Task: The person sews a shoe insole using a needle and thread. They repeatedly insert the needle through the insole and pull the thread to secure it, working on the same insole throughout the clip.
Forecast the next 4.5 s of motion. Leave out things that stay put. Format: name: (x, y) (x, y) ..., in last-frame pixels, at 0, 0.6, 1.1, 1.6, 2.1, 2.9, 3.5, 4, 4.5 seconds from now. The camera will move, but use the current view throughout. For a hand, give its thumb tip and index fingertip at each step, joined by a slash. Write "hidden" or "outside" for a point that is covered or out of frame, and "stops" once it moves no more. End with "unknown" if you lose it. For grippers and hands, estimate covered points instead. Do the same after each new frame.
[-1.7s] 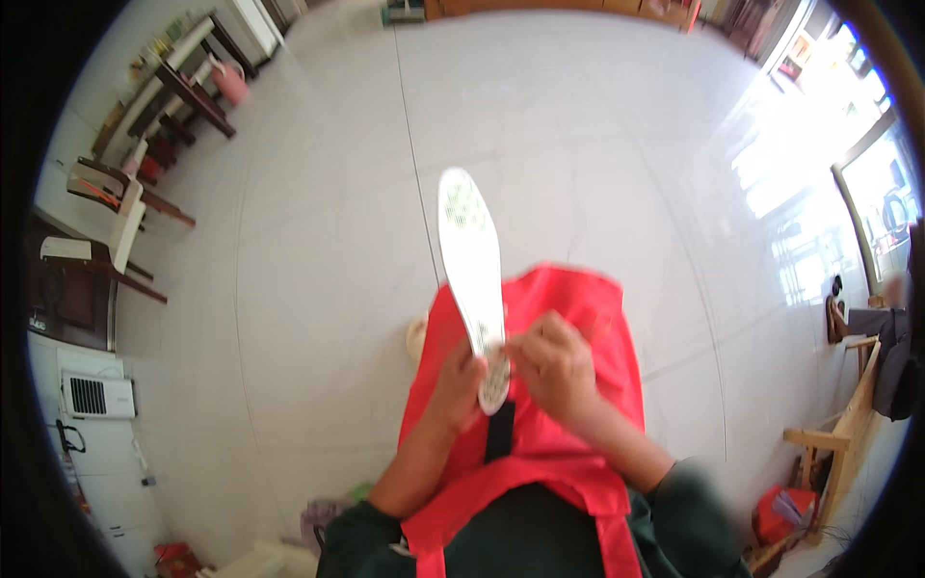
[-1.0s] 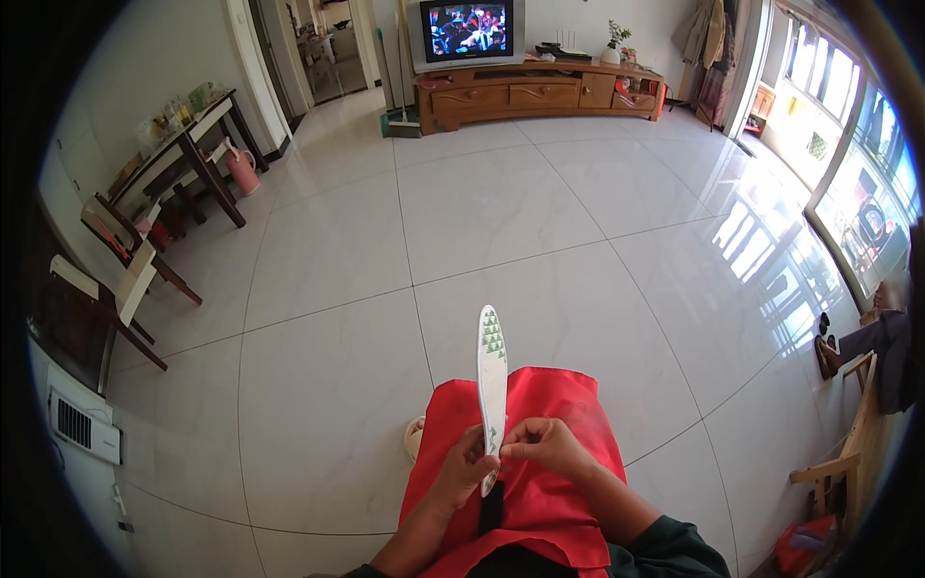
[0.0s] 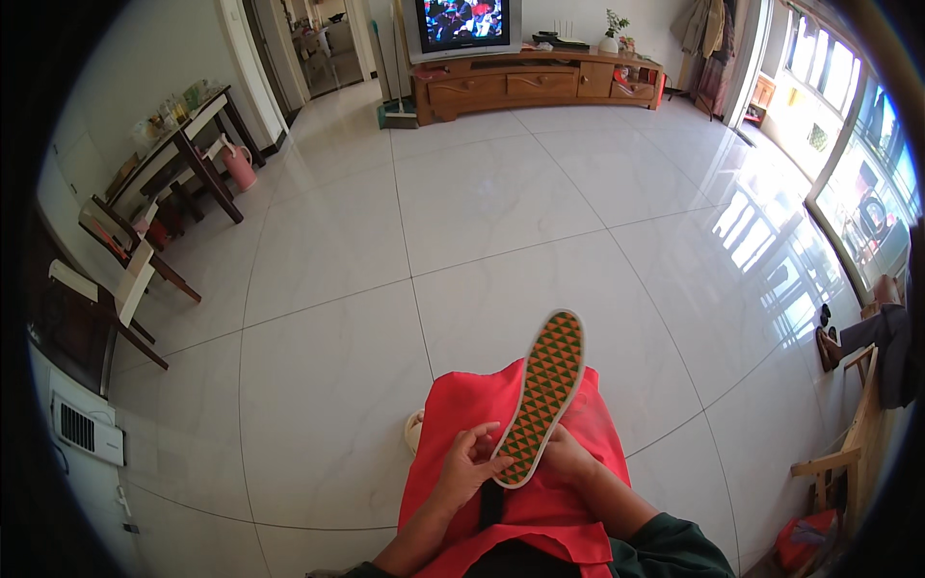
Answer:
green and orange patterned insole: (542, 396) (539, 400) (530, 391) (521, 390) (520, 387) (469, 383) (511, 387) stops
sewing needle with thread: hidden hidden hidden hidden (499, 438) (779, 356) (496, 412) stops
left hand: (508, 460)/(496, 429) (500, 453)/(494, 437) (502, 451)/(494, 436) (506, 448)/(497, 427) (502, 449)/(495, 431) (473, 434)/(458, 413) (476, 435)/(469, 427) stops
right hand: (522, 441)/(510, 431) (550, 411)/(517, 418) (521, 438)/(514, 418) (520, 433)/(513, 416) (507, 437)/(509, 431) (794, 364)/(790, 362) (517, 415)/(510, 408) (502, 423)/(506, 400) (500, 421)/(506, 399)

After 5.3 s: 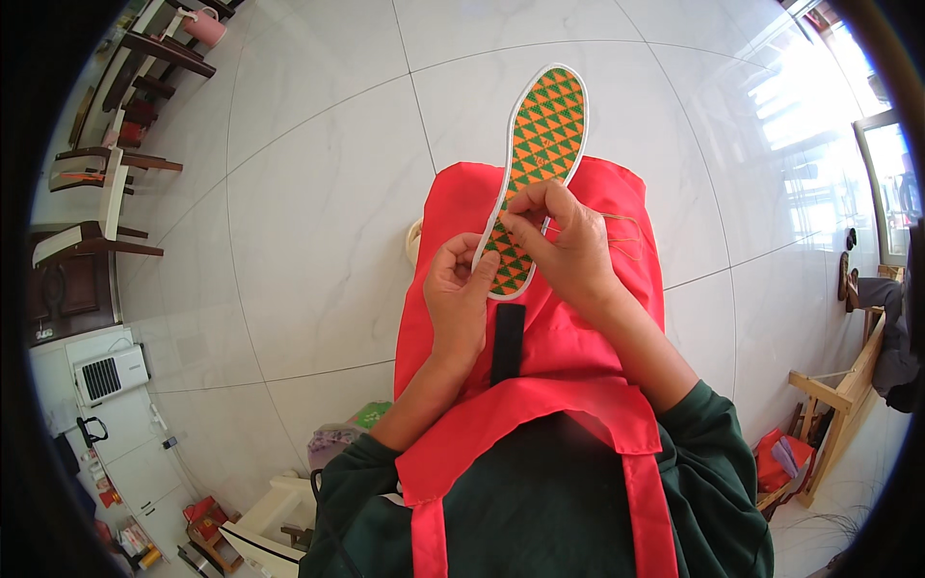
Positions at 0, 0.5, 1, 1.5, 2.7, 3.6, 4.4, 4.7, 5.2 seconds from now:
right hand: (511, 222)/(525, 209) (519, 218)/(528, 216) (510, 223)/(528, 219) (507, 227)/(516, 225) (507, 219)/(527, 215) (503, 221)/(526, 218) (503, 226)/(516, 229) stops

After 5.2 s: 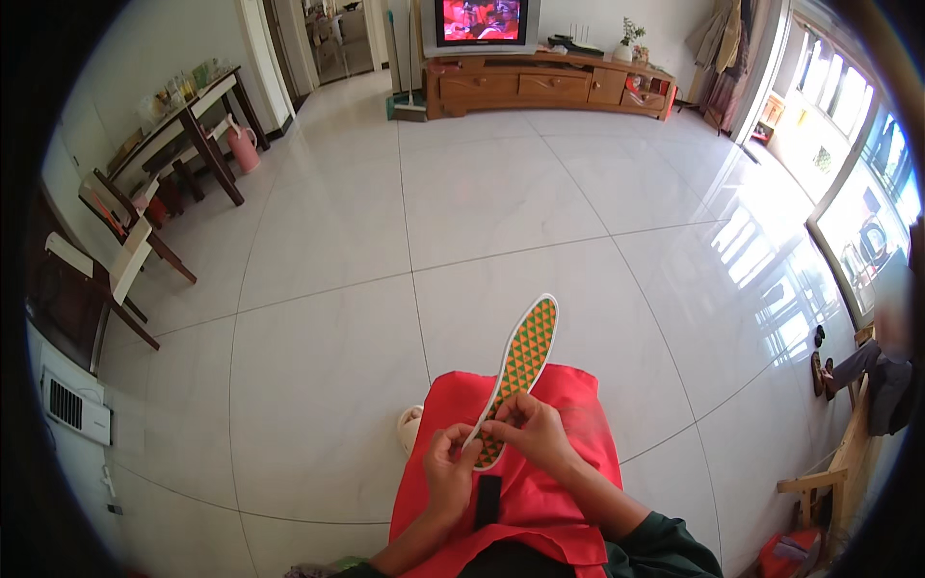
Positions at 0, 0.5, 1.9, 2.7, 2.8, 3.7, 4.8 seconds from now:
green and orange patterned insole: (519, 376) (564, 468) (526, 404) (479, 397) (477, 397) (435, 398) (440, 396)
sewing needle with thread: (484, 423) (504, 442) (641, 402) (690, 427) (690, 427) (697, 397) (473, 440)
left hand: (475, 441)/(472, 431) (489, 459)/(488, 451) (507, 462)/(509, 437) (476, 446)/(468, 430) (475, 446)/(467, 430) (447, 430)/(467, 418) (451, 444)/(474, 439)
right hand: (486, 426)/(501, 420) (526, 437)/(521, 449) (657, 391)/(658, 398) (702, 426)/(701, 428) (701, 427)/(699, 428) (702, 392)/(698, 392) (488, 440)/(488, 437)

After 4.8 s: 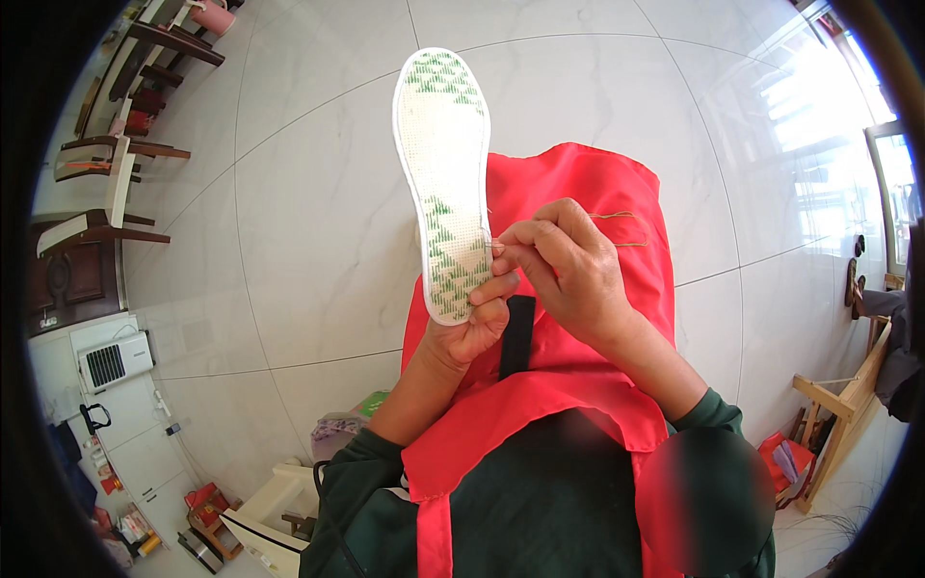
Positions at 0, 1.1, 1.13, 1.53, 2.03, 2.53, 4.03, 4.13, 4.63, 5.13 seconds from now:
green and orange patterned insole: (448, 185) (553, 192) (559, 194) (587, 217) (592, 222) (576, 215) (556, 213) (567, 208) (568, 220) (509, 197)
sewing needle with thread: (494, 246) (553, 242) (552, 243) hidden hidden hidden hidden (536, 261) (539, 260) (531, 255)
left hand: (465, 253)/(497, 245) (506, 250)/(513, 246) (511, 252)/(515, 246) (535, 275)/(527, 260) (534, 274)/(526, 261) (531, 272)/(527, 258) (520, 267)/(518, 257) (527, 266)/(527, 256) (536, 280)/(532, 251) (518, 266)/(514, 220)
right hand: (516, 246)/(515, 242) (541, 242)/(532, 241) (544, 243)/(534, 242) (556, 257)/(541, 244) (559, 252)/(543, 247) (548, 250)/(536, 238) (562, 260)/(566, 252) (544, 272)/(546, 263) (544, 276)/(543, 266) (546, 274)/(550, 260)

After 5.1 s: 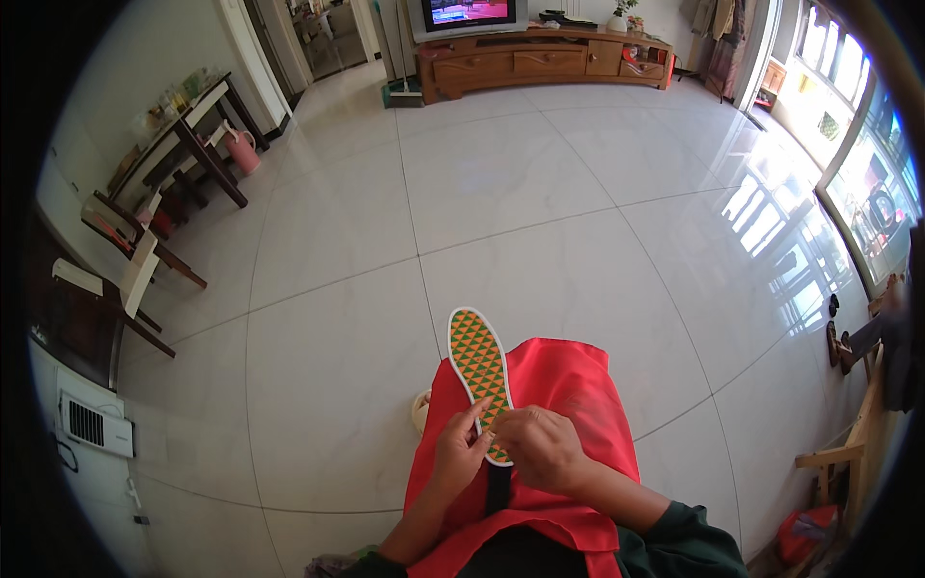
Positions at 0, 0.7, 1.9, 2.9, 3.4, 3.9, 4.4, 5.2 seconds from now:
green and orange patterned insole: (484, 383) (445, 365) (489, 368) (495, 360) (510, 351) (539, 367) (511, 361) (465, 353)
sewing needle with thread: (493, 426) (822, 309) (505, 418) (490, 419) (555, 400) (606, 382) (643, 367) (709, 391)
left hand: (493, 435)/(488, 400) (456, 412)/(441, 381) (505, 438)/(487, 385) (502, 437)/(490, 383) (510, 449)/(493, 394) (519, 471)/(511, 412) (504, 449)/(481, 388) (477, 428)/(445, 375)
right hand: (505, 439)/(506, 429) (831, 313)/(822, 322) (514, 419)/(518, 395) (499, 417)/(505, 403) (563, 368)/(556, 375) (529, 411)/(513, 407) (650, 357)/(649, 359) (717, 395)/(716, 397)

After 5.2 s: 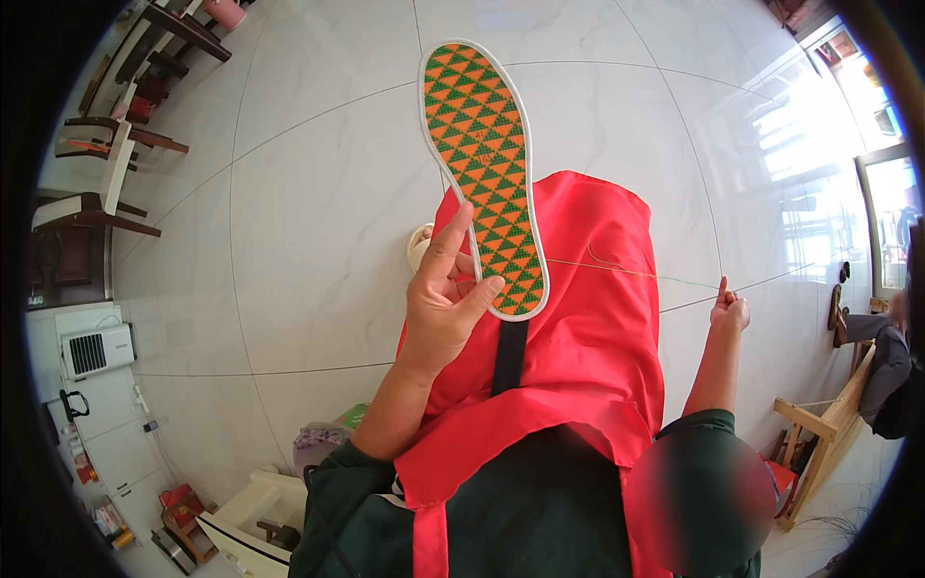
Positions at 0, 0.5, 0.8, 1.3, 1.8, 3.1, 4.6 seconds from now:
green and orange patterned insole: (491, 179) (495, 181) (496, 199) (424, 197) (427, 197) (525, 207) (506, 212)
sewing needle with thread: (728, 290) (722, 292) (730, 278) (469, 254) (449, 258) hidden (866, 179)
left hand: (499, 281)/(462, 207) (502, 278)/(468, 207) (481, 276)/(468, 204) (415, 267)/(449, 207) (423, 264)/(457, 212) (521, 305)/(493, 220) (503, 293)/(483, 227)
right hand: (735, 298)/(735, 300) (736, 299)/(730, 300) (738, 272)/(734, 268) (510, 249)/(514, 243) (475, 259)/(479, 251) (526, 265)/(517, 236) (895, 196)/(889, 179)

